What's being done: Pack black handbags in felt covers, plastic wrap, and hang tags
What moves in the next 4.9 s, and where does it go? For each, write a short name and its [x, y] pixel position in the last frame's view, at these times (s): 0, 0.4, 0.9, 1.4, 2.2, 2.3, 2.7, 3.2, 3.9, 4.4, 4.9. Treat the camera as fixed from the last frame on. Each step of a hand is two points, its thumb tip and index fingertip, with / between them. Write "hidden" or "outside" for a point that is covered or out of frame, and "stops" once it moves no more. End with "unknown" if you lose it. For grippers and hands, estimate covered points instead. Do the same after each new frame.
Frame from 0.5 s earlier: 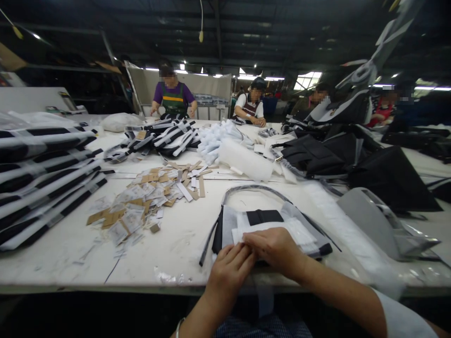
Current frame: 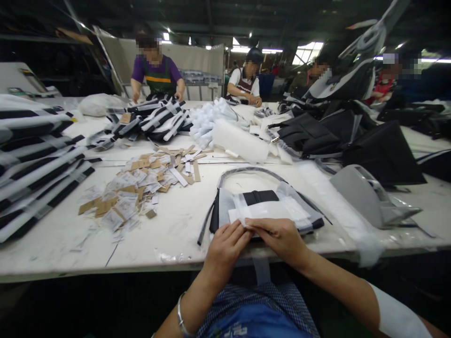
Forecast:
black handbag with white wrapping: [264, 210] [266, 209] [265, 212] [266, 215] [268, 215] [262, 214] [256, 215] [256, 213] [266, 213] stops
translucent white wrapping strip: [262, 269] [262, 269] [262, 269] [262, 269] [262, 269] [262, 269] [262, 269] [262, 269] [252, 272] [253, 280] [261, 260]
right hand: [253, 220]/[245, 217] [254, 228]/[247, 221] [261, 242]/[250, 233] [272, 257]/[257, 249] [261, 237]/[253, 225] [254, 202]/[248, 193] [236, 192]/[237, 199] [247, 182]/[241, 184] [264, 265]/[251, 262] [264, 284]/[249, 277] [273, 244]/[254, 241]

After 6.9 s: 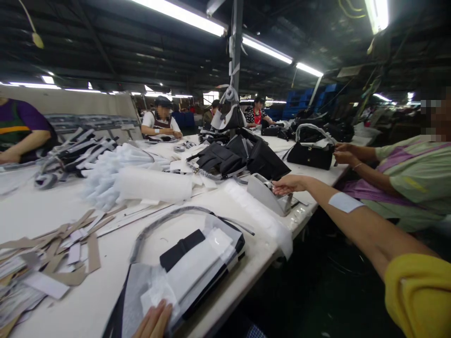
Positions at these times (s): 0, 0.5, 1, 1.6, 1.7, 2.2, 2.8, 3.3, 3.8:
black handbag with white wrapping: hidden hidden [184, 276] [188, 290] [185, 293] [178, 294] [177, 285] [182, 279] [185, 279]
translucent white wrapping strip: hidden hidden [160, 297] [151, 309] [146, 314] [138, 328] [143, 321] [148, 314] [155, 311]
piece of clear tape: [273, 189] [295, 200] [291, 211] [160, 305] [162, 306] [166, 310] [164, 297] [161, 272] [159, 287]
right hand: [270, 176]/[274, 182] [295, 185]/[297, 188] [289, 205]/[290, 204] [167, 294]/[170, 291] [169, 291]/[170, 291] [165, 287]/[166, 289] [161, 291]/[162, 261] [147, 259]/[158, 248] [157, 290]/[148, 250]

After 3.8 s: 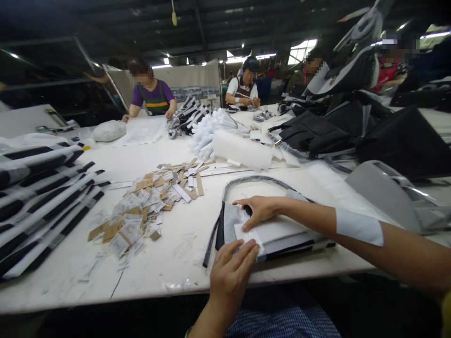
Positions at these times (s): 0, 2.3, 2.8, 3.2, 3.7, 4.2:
black handbag with white wrapping: [271, 230] hidden hidden hidden [265, 248] [275, 243]
coiled plastic-wrapped strap: hidden [243, 139] [277, 107] [381, 103] [285, 207] [288, 183]
right hand: [245, 225]/[234, 196] [242, 135]/[243, 133] [281, 92]/[275, 102] [433, 77]/[385, 89] [310, 188]/[284, 189] [283, 185]/[283, 169]

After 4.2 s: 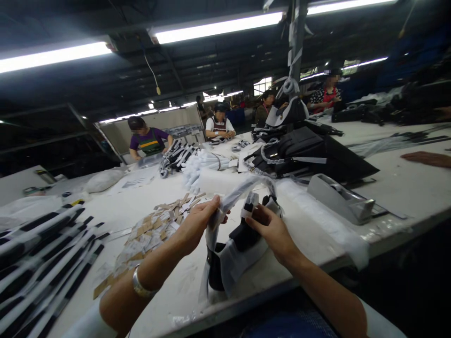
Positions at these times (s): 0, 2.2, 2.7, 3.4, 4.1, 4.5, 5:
black handbag with white wrapping: [240, 249] hidden hidden [253, 239] [253, 247] [250, 246] [255, 235]
coiled plastic-wrapped strap: [251, 207] hidden hidden [239, 201] [244, 201] [245, 202] [251, 197]
brown and white cardboard strip: hidden hidden hidden [273, 210] [252, 217] [248, 213] [235, 189]
right hand: [246, 209]/[248, 197] [386, 202]/[392, 199] [390, 204]/[396, 203] [301, 213]/[296, 215] [255, 210]/[245, 214] [253, 204]/[241, 203] [254, 197]/[244, 204]

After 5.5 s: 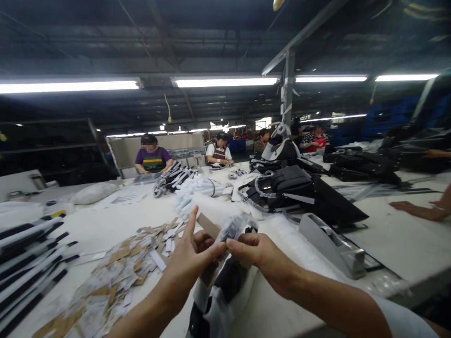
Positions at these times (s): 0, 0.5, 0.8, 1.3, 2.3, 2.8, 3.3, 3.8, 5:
black handbag with white wrapping: [227, 286] [222, 302] [222, 305] [221, 309] [223, 303] [236, 286] [237, 272] [235, 271] [216, 287]
coiled plastic-wrapped strap: [227, 237] [227, 238] [228, 233] [228, 236] [229, 236] [223, 241] [217, 236] [213, 237] [218, 238]
brown and white cardboard strip: [209, 226] [210, 234] [217, 239] [218, 240] [223, 245] [221, 243] [214, 241] [210, 242] [218, 239]
piece of clear tape: hidden hidden hidden hidden hidden hidden [342, 242] [346, 238] [243, 258]
left hand: [227, 232]/[196, 202] [227, 234]/[219, 219] [230, 236]/[224, 225] [220, 234]/[222, 224] [220, 241]/[224, 226] [231, 236]/[219, 220] [221, 231]/[208, 216] [214, 231]/[204, 218] [220, 231]/[215, 219]
right hand: [229, 234]/[223, 244] [236, 238]/[226, 232] [231, 236]/[229, 236] [225, 235]/[225, 236] [230, 240]/[226, 236] [232, 241]/[231, 236] [343, 231]/[346, 240] [349, 228]/[350, 228] [251, 256]/[245, 257]

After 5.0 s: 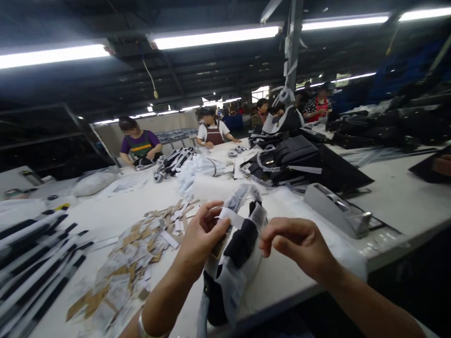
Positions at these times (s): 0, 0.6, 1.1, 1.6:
black handbag with white wrapping: [234, 263] [230, 270] [241, 256] [245, 237]
piece of clear tape: [261, 235] [234, 223] stops
right hand: [271, 233]/[263, 233] [235, 217]/[231, 218] [234, 219]/[230, 210] [231, 215]/[227, 205]

